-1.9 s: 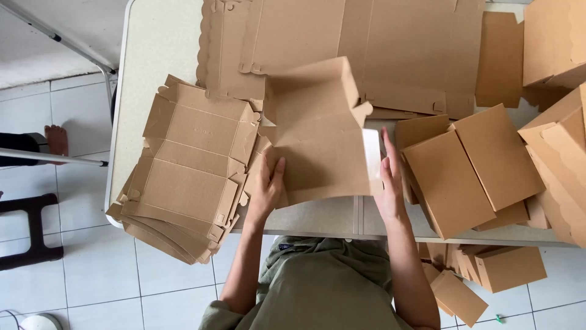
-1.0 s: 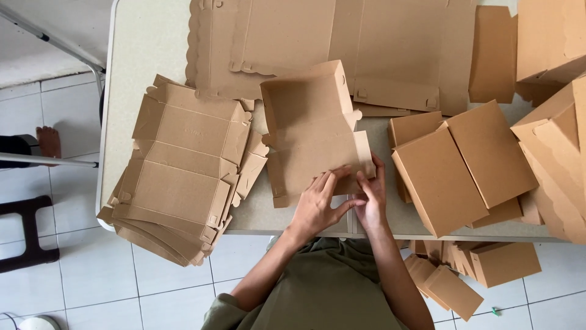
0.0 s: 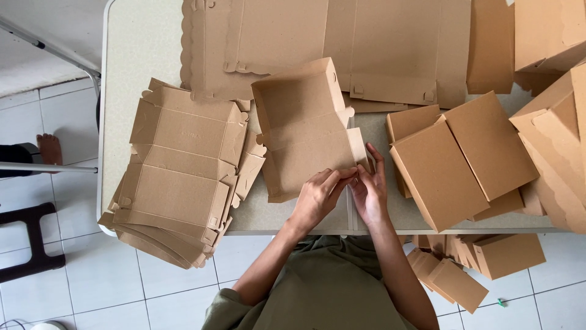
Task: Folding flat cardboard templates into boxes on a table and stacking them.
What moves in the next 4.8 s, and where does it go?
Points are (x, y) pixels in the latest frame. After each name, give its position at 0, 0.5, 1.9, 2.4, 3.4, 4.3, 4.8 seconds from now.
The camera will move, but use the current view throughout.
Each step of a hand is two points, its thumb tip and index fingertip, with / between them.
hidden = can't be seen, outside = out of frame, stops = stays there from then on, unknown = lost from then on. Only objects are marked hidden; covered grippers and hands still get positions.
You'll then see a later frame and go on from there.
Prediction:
left hand: (348, 179)/(354, 176) (350, 187)/(346, 158) (345, 186)/(344, 167) (352, 190)/(348, 176) stops
right hand: (361, 169)/(369, 146) (354, 180)/(370, 170) (357, 178)/(369, 160) (355, 174)/(366, 156) (354, 174)/(365, 157) (351, 175)/(363, 157) (355, 173)/(360, 162)

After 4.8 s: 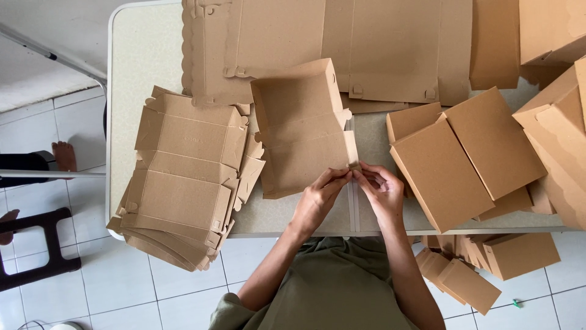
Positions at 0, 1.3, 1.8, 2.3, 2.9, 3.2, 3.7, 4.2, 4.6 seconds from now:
brown cardboard box: (303, 129) (305, 129) (305, 129) (299, 129) (307, 126) (342, 149) (323, 183) (305, 194) (314, 190)
left hand: (342, 182)/(350, 179) (342, 187)/(352, 181) (343, 187)/(353, 181) (343, 178)/(355, 168) (367, 165)/(364, 171) (384, 157)/(381, 163) (279, 122)/(275, 117) (267, 141)/(264, 144) (273, 143)/(271, 143)
right hand: (354, 173)/(360, 162) (360, 172)/(362, 169) (361, 172)/(362, 172) (353, 176)/(350, 170) (358, 196)/(371, 172) (357, 241)/(384, 176) (385, 192)/(402, 156) (341, 162)/(348, 140) (367, 143)/(355, 119)

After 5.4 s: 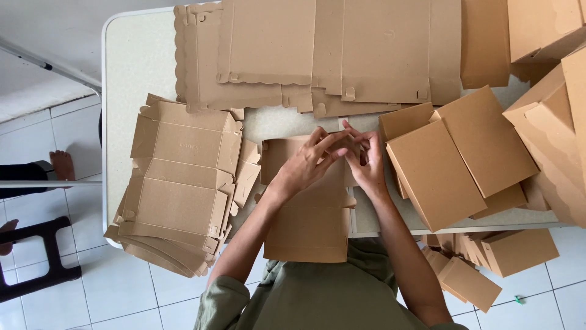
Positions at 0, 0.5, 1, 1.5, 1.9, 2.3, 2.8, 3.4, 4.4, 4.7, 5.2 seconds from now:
left hand: (345, 152)/(350, 132) (346, 148)/(350, 133) (339, 151)/(346, 137) (337, 154)/(346, 138) (335, 154)/(344, 139) (337, 155)/(344, 141) (339, 156)/(344, 142) (337, 156)/(344, 145) stops
right hand: (346, 149)/(356, 142) (338, 150)/(339, 149) (341, 150)/(350, 144) (342, 150)/(349, 143) (341, 150)/(349, 143) (344, 147)/(349, 142) (343, 148)/(347, 141) (342, 152)/(348, 142) (343, 149)/(349, 139) stops

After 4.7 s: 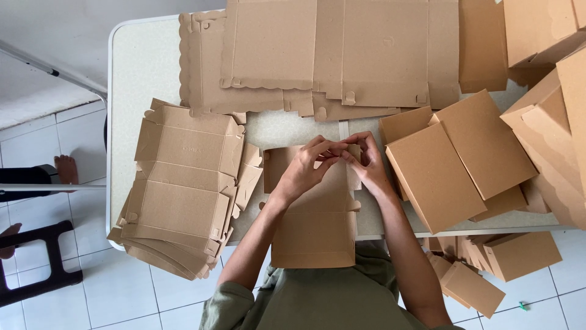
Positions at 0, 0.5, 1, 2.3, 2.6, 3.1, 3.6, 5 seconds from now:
right hand: (342, 151)/(349, 140) (345, 150)/(351, 141) (343, 153)/(349, 141) (345, 149)/(350, 153) (357, 142)/(357, 147) (346, 147)/(349, 148) (347, 149)/(352, 153) (351, 148)/(350, 151)

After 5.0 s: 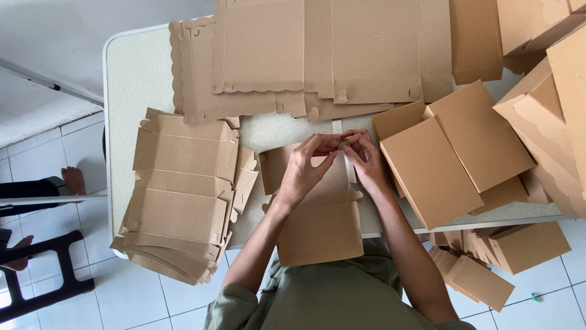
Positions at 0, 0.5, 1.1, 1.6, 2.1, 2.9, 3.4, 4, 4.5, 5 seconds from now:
brown cardboard box: (313, 201) (312, 200) (316, 198) (316, 196) (317, 195) (316, 194) (309, 198) (320, 147) (304, 150) (312, 150)
left hand: (336, 153)/(340, 137) (337, 154)/(339, 137) (337, 149)/(340, 137) (340, 149)/(344, 135) (335, 145)/(341, 130) (328, 144)/(327, 124) (321, 137)/(326, 141) (236, 128)/(240, 129) (261, 191)/(256, 192) (279, 180)/(268, 166)
right hand: (344, 146)/(344, 149) (343, 146)/(344, 151) (349, 140)/(349, 142) (347, 140)/(346, 145) (349, 146)/(340, 135) (350, 147)/(330, 136) (349, 150)/(330, 140) (388, 153)/(348, 148) (346, 146)/(349, 121) (352, 144)/(358, 130)

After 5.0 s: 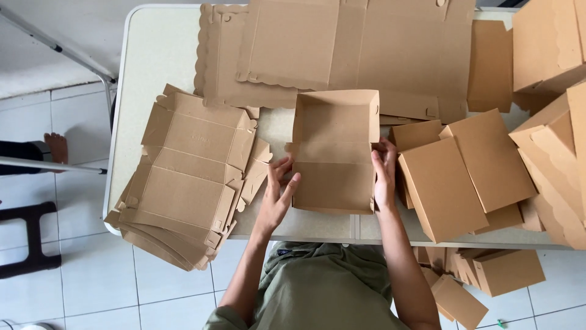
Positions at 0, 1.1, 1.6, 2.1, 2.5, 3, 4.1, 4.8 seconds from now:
brown cardboard box: (335, 152) (329, 165) (327, 159) (332, 167) (336, 168) (333, 167) (334, 177) (338, 185)
left hand: (300, 176)/(289, 161) (284, 204)/(281, 157) (292, 191)/(284, 172) (301, 192)/(289, 178) (297, 198)/(292, 185) (300, 187)/(291, 176) (296, 171)/(295, 170) (305, 177)/(302, 162)
right hand: (374, 152)/(380, 139) (377, 182)/(374, 165) (368, 186)/(372, 172) (372, 184)/(374, 171) (376, 184)/(377, 168) (372, 182)/(374, 179) (370, 171)/(375, 153) (373, 176)/(377, 159)

